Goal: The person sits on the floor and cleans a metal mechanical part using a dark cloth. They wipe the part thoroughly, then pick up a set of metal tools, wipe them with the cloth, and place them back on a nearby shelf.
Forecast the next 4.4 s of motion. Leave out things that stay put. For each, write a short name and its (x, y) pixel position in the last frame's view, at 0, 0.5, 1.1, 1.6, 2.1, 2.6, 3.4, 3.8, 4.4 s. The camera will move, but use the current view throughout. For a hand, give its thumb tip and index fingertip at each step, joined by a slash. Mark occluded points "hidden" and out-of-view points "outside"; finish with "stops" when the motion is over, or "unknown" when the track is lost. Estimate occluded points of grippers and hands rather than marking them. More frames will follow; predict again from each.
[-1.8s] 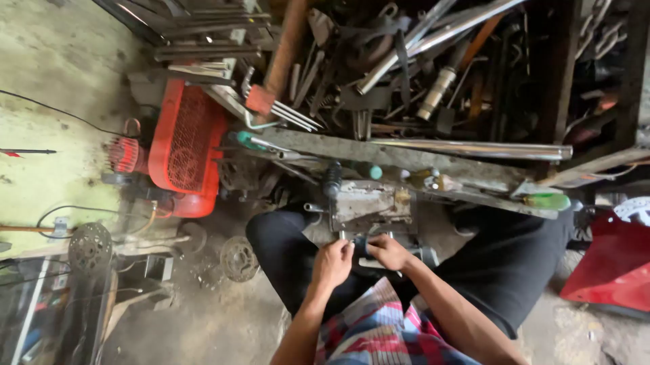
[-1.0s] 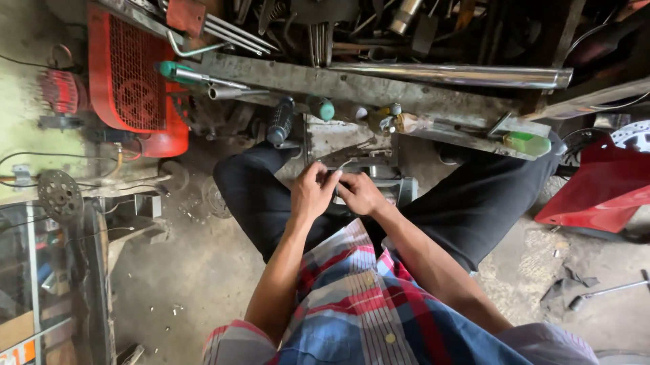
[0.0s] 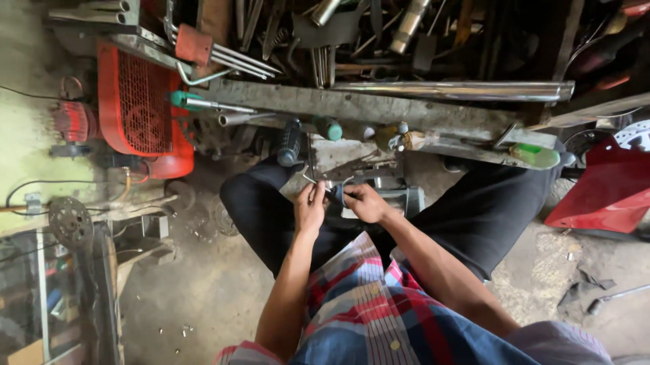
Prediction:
dark blue cloth: (337, 195) (338, 200) (338, 205) (342, 202) (351, 204) (346, 202) (346, 194) stops
long silver hex key: (319, 186) (314, 186) (316, 189) (320, 185) (329, 177) (324, 179) (330, 180) (334, 177) (337, 176)
left hand: (322, 184)/(327, 186) (298, 171)/(306, 173) (300, 172)/(308, 174) (312, 173)/(319, 174) (324, 170)/(329, 170) (309, 170)/(300, 160) (320, 168)/(315, 160) (327, 170)/(328, 162) (326, 172)/(328, 168)
right hand: (341, 197)/(342, 204) (339, 201)/(342, 209) (339, 207)/(335, 208) (343, 205)/(339, 208) (354, 203)/(348, 203) (353, 206)/(349, 208) (353, 202)/(348, 199) (346, 189)/(340, 189) (351, 190)/(347, 191)

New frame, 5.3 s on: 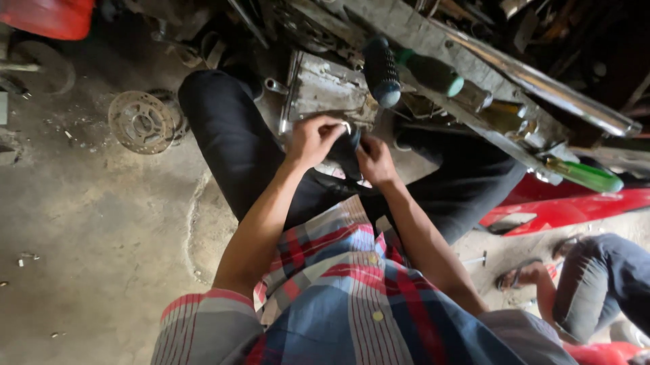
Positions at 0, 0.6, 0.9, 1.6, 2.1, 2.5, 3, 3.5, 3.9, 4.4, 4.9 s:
dark blue cloth: (347, 154) (338, 153) (337, 152) (325, 146) (337, 133) (354, 137) (343, 152) (336, 150) (349, 155) (348, 149) (323, 167)
long silver hex key: (345, 128) (335, 131) (315, 132) (279, 94) (328, 134) (332, 146) (322, 132) (322, 150) (332, 147) (334, 143) (313, 143)
left hand: (343, 128)/(340, 123) (341, 130)/(333, 133) (302, 106)/(307, 117) (276, 85)/(285, 90) (329, 136)/(327, 132) (328, 151)/(326, 151) (314, 138)/(312, 142) (327, 153)/(321, 151) (331, 151)/(327, 150) (335, 149)/(337, 144) (320, 121)/(312, 117)
right hand: (356, 148)/(354, 147) (342, 155)/(343, 152) (346, 155)/(344, 151) (331, 146)/(326, 150) (345, 126)/(337, 132) (361, 122)/(354, 128) (348, 138)/(342, 141) (340, 151)/(332, 147) (354, 139)/(345, 149) (354, 131)/(345, 136) (326, 165)/(321, 162)

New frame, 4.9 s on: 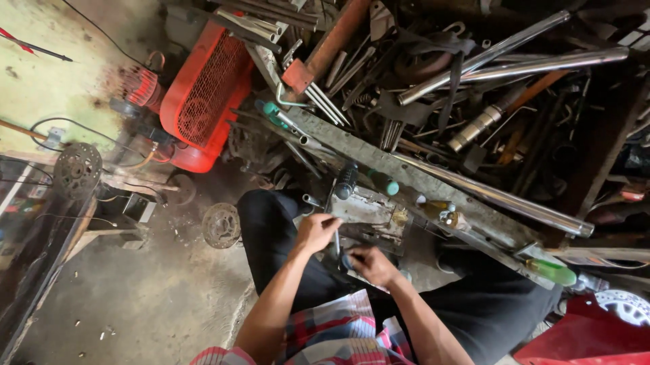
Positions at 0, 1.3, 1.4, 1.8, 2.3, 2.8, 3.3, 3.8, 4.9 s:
dark blue cloth: (345, 262) (350, 235) (355, 237) (357, 233) (361, 215) (356, 223) (353, 232) (353, 233) (356, 239)
long silver hex key: (336, 239) (334, 226) (340, 225) (330, 223) (348, 238) (334, 236) (342, 240) (345, 229) (339, 234)
left hand: (341, 222)/(337, 219) (333, 229)/(331, 228) (334, 228)/(333, 227) (328, 222)/(330, 230) (349, 236)/(351, 249) (329, 236)/(321, 241) (332, 240)/(324, 252) (338, 237)/(335, 247) (329, 236)/(318, 250)
right hand: (348, 260)/(344, 257) (353, 224)/(349, 234) (358, 224)/(347, 229) (371, 220)/(361, 225) (358, 219)/(363, 219) (354, 225)/(359, 229) (361, 220)/(354, 220) (358, 220)/(353, 224) (358, 227)/(353, 229)

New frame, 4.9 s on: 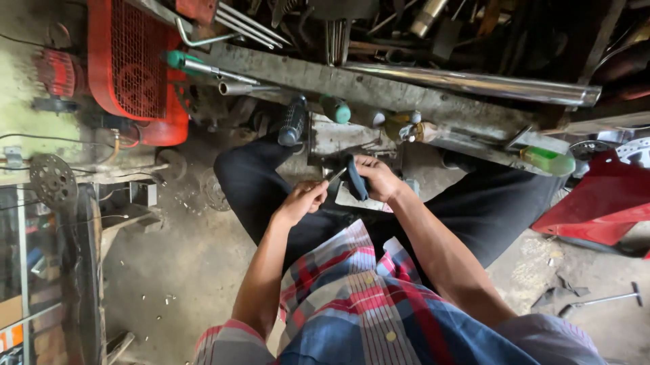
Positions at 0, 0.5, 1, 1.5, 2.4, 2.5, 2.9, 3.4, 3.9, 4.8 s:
dark blue cloth: (354, 177) (353, 174) (355, 165) (352, 161) (351, 158) (353, 157) (347, 162) (347, 165) (341, 182) (326, 184)
long silver hex key: (334, 177) (341, 169) (345, 173) (337, 163) (328, 165) (330, 166) (316, 163) (315, 167) (305, 172) (269, 196)
left hand: (324, 183)/(318, 199) (338, 175)/(339, 188) (346, 179)/(346, 186) (338, 165)/(335, 160) (332, 172)/(333, 186) (337, 174)/(337, 188) (298, 160)/(301, 173) (301, 161)/(304, 161) (281, 164)/(286, 163) (226, 202)/(234, 197)
right hand: (353, 164)/(348, 168) (354, 155)/(348, 160) (357, 150)/(350, 156) (349, 167)/(345, 171) (339, 177)/(343, 169) (340, 178)/(341, 169) (336, 175)/(340, 169) (335, 181)/(337, 177) (334, 184)/(336, 182) (341, 164)/(336, 172)

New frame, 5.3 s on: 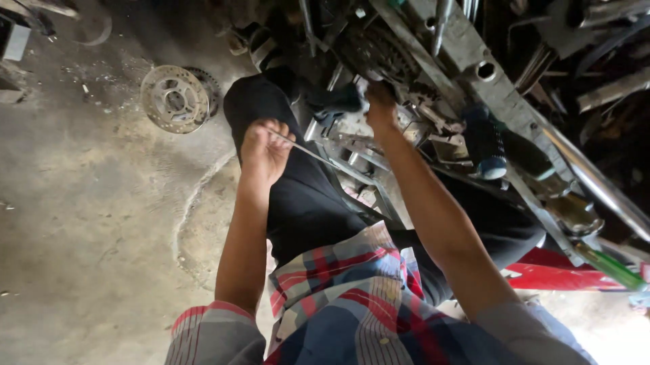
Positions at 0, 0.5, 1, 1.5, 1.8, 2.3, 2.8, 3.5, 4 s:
dark blue cloth: (335, 99) (322, 79) stops
long silver hex key: (298, 147) (353, 151) (384, 179) (373, 174) (378, 173) (382, 169) (381, 168) (376, 162) (364, 160)
left hand: (251, 128)/(264, 130) (375, 161)/(385, 156) (395, 188)/(411, 163) outside outside outside outside outside outside
right hand: (370, 86)/(368, 87) (383, 170)/(380, 161) (386, 183)/(382, 181) (382, 171)/(378, 170) (385, 168)/(380, 166) (385, 169)/(380, 165) (384, 168)/(378, 166) (380, 166)/(376, 163) (375, 164)/(371, 165)

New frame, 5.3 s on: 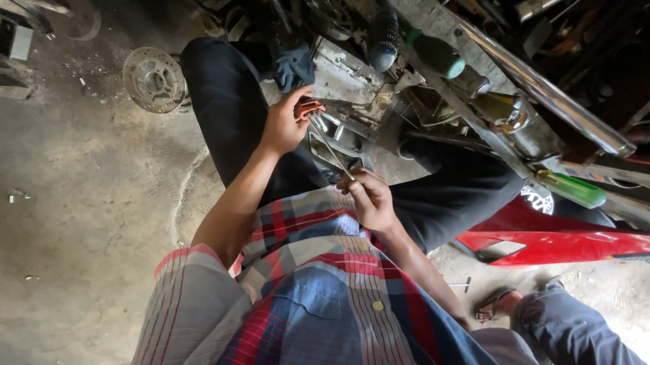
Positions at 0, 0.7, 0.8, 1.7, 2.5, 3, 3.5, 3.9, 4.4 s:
long silver hex key: (333, 154) (321, 155) (320, 155) (315, 155) (333, 143) (336, 139) (334, 139) (326, 126) (323, 125)
left hand: (308, 116)/(311, 86) (302, 114)/(309, 89) (301, 115)/(308, 88) (305, 108)/(310, 88) (306, 112)/(314, 92) (310, 111)/(314, 91) (309, 112)/(319, 96) (310, 119)/(321, 97) (319, 118)/(325, 101)
right hand: (350, 182)/(344, 187) (333, 185)/(330, 188) (333, 187)/(327, 189) (334, 186)/(335, 170) (348, 156)/(345, 146) (347, 154)/(346, 143) (343, 150)/(343, 142) (336, 138)/(337, 134) (321, 127)/(325, 122)

